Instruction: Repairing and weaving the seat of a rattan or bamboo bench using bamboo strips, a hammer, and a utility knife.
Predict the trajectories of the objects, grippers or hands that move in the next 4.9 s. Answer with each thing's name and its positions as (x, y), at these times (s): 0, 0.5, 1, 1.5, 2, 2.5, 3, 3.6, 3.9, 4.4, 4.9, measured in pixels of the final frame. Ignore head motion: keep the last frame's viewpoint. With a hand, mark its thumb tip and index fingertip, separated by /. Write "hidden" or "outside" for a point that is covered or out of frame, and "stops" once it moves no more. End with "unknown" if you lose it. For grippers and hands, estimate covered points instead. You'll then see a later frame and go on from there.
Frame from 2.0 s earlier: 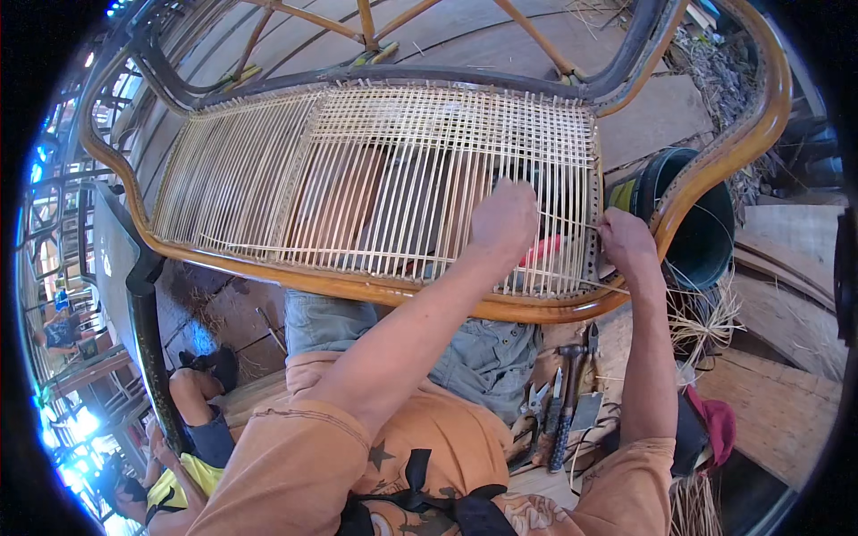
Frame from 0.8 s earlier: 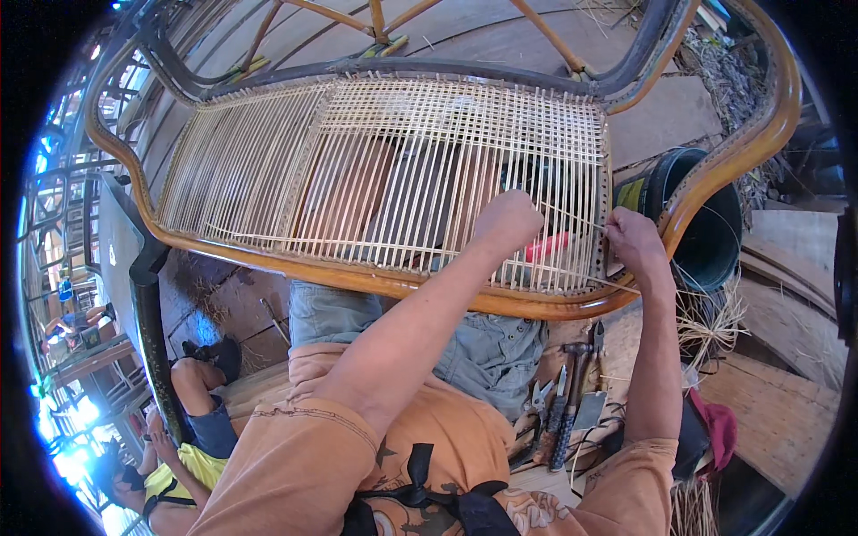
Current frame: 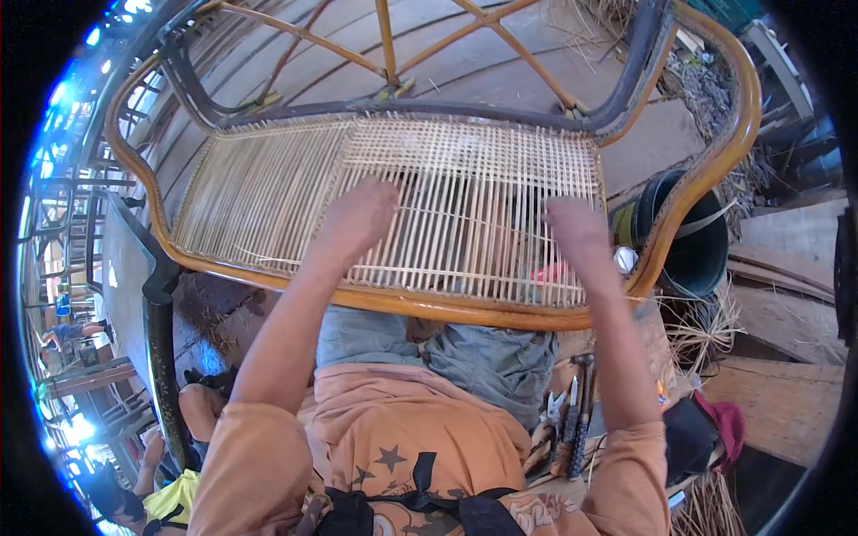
long thin bamboo strip: (516, 230) (558, 228) (561, 235) (559, 237) (556, 239) (550, 238) (543, 240) stops
left hand: (389, 205)/(385, 203) (511, 211)/(505, 212) (528, 238)/(518, 242) (522, 238)/(518, 245) (513, 236)/(510, 246) (515, 241)/(506, 248) (509, 240)/(505, 249) (503, 239)/(497, 246) (503, 237)/(493, 241) (499, 239)/(493, 248) (485, 235)/(482, 246)
right hand: (550, 220)/(550, 211) (564, 230)/(568, 233) (571, 236)/(572, 240) (568, 239)/(569, 242) (568, 239)/(570, 243) (563, 239)/(566, 243) (552, 239)/(559, 244) stops

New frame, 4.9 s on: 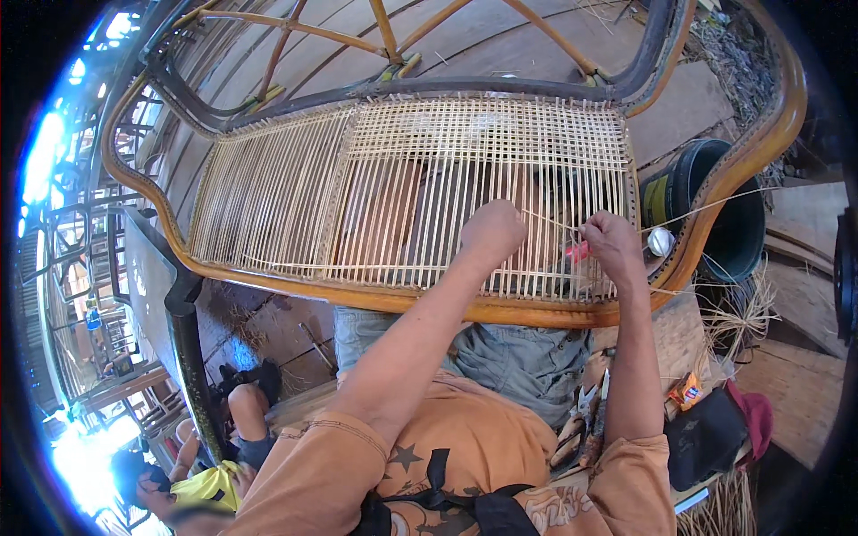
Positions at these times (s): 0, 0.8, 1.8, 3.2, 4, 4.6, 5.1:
long thin bamboo strip: (571, 228) (563, 223) (577, 224) (591, 213) (593, 217) (585, 218) (596, 226)
left hand: (509, 220)/(508, 231) (505, 217)/(502, 227) (491, 220)/(491, 231) (481, 217)/(484, 220) (478, 215)/(480, 218) (479, 212)/(482, 217) (479, 198)/(480, 199)

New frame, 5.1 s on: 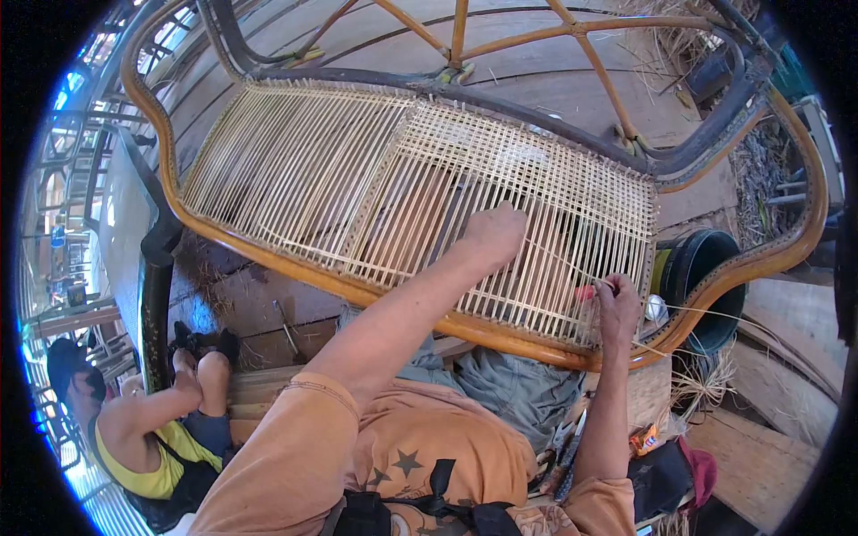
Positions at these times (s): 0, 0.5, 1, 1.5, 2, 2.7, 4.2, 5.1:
long thin bamboo strip: (590, 276) (568, 268) (540, 247) stops
utility knife with dark handle: hidden hidden (573, 422) (640, 402) (558, 229) (575, 235) (578, 237) (564, 239)
left hand: (513, 230)/(511, 231) (392, 210)/(392, 200) (477, 240)/(476, 224) (516, 224)/(518, 198) (520, 234)/(528, 209) (500, 240)/(504, 215) (524, 210)/(532, 205) (531, 210)/(532, 205)
right hand: (600, 284)/(607, 282) (653, 373)/(655, 368) (585, 425)/(588, 421) (663, 378)/(659, 367) (549, 202)/(551, 220) (574, 243)/(568, 231) (577, 248)/(586, 240) (566, 248)/(572, 243)

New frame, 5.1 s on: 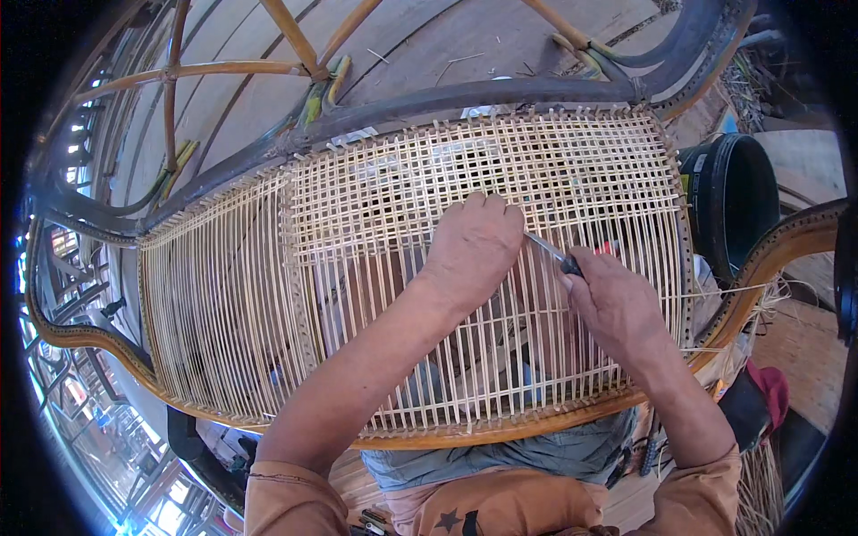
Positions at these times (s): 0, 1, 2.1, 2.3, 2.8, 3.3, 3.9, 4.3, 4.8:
utility knife with dark handle: (566, 263) (588, 268) (608, 213) (541, 279) (533, 368) (349, 315) (439, 225) (435, 215) (450, 210)
metal hammer with wrapped grip: (654, 442) (654, 442) (654, 442) (654, 442) (654, 442) (675, 429) (612, 326) (602, 307) (605, 272)
left hand: (505, 235)/(504, 228) (525, 239)/(523, 227) (554, 350)/(536, 288) (492, 323)/(478, 271) (520, 407)/(518, 362) (398, 333)/(371, 293) (479, 225)/(445, 199) (468, 223)/(449, 193) (501, 203)/(480, 194)
right hand: (573, 280)/(578, 261) (597, 286)/(604, 267) (603, 256)/(609, 224) (545, 315)/(561, 287) (705, 386)/(705, 376) (672, 418)/(683, 406) (635, 351)/(646, 334) (613, 324)/(620, 305) (606, 295)/(609, 278)

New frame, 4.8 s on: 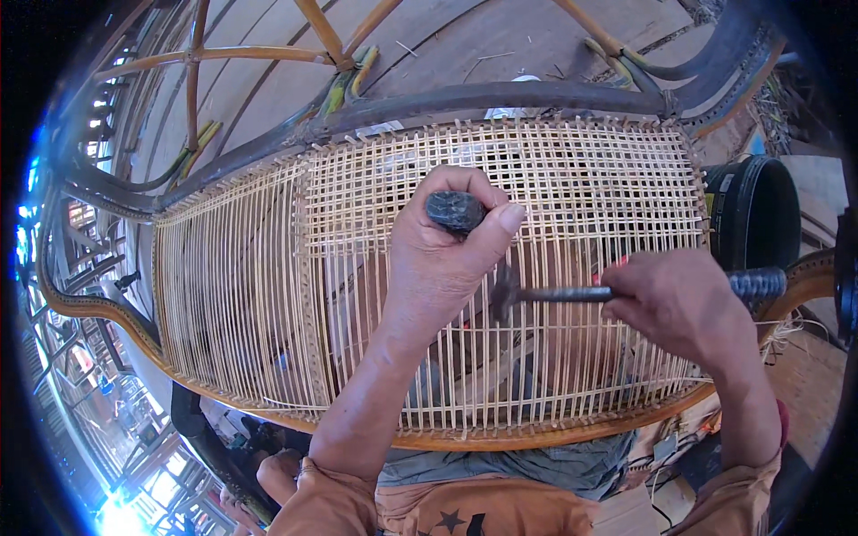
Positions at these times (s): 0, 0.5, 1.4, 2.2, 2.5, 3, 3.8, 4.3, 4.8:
utility knife with dark handle: (461, 217) (468, 208) (531, 194) (531, 204) (548, 201) (573, 190) (585, 180) (600, 182) (634, 183)
metal hammer with wrapped grip: (617, 292) (622, 305) (641, 316) (660, 307) (671, 288) (697, 307) (687, 317) (695, 318) (709, 316)
left hand: (514, 214)/(494, 203) (515, 197)/(496, 191) (567, 198)/(546, 190) (583, 197)/(559, 191) (597, 195)/(576, 194) (622, 186)/(600, 185) (631, 186)/(612, 182) (646, 181)/(628, 182) (672, 184)/(653, 179)
right hand: (617, 314)/(621, 297) (626, 321)/(640, 311) (637, 331)/(647, 313) (656, 324)/(673, 312) (665, 307)/(684, 301) (687, 322)/(705, 316) (676, 337)/(695, 328) (685, 335)/(702, 329) (699, 332)/(717, 330)

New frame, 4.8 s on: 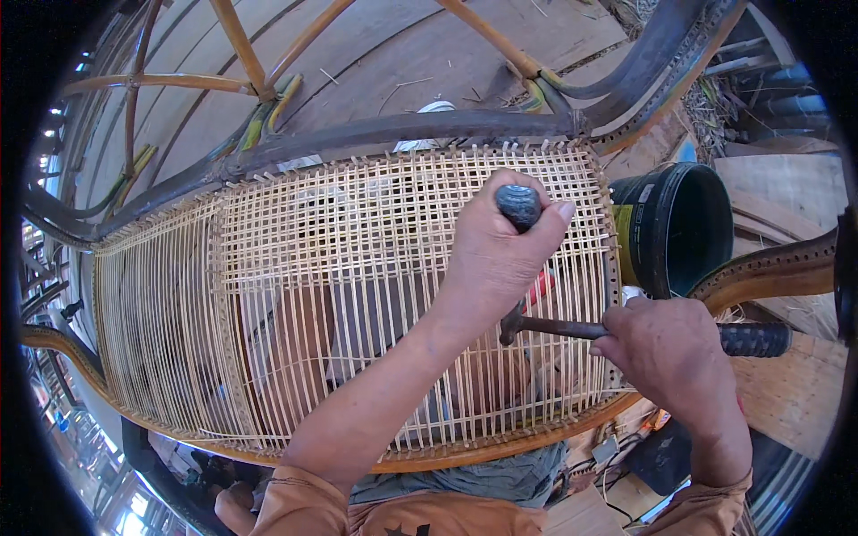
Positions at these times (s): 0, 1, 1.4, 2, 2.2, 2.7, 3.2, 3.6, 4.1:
utility knife with dark handle: (519, 212) (292, 262) (299, 251) (268, 265) (271, 260) (261, 263) (266, 259) (263, 256) (271, 269)
metal hammer with wrapped grip: (617, 332) (488, 346) (470, 318) (459, 336) (449, 334) (444, 325) (445, 309) (438, 323) (434, 327)
left hand: (561, 209)/(541, 206) (327, 238)/(314, 250) (334, 229)/(322, 242) (296, 240)/(287, 251) (302, 235)/(293, 247) (289, 234)/(282, 246) (294, 230)/(288, 241) (290, 230)/(281, 241) (302, 245)/(289, 255)
right hand: (604, 350)/(626, 345) (471, 365)/(499, 352) (456, 337)/(483, 327) (451, 353)/(472, 342) (444, 352)/(465, 341) (440, 343)/(464, 332) (436, 330)/(459, 316) (428, 342)/(456, 328) (429, 337)/(450, 325)

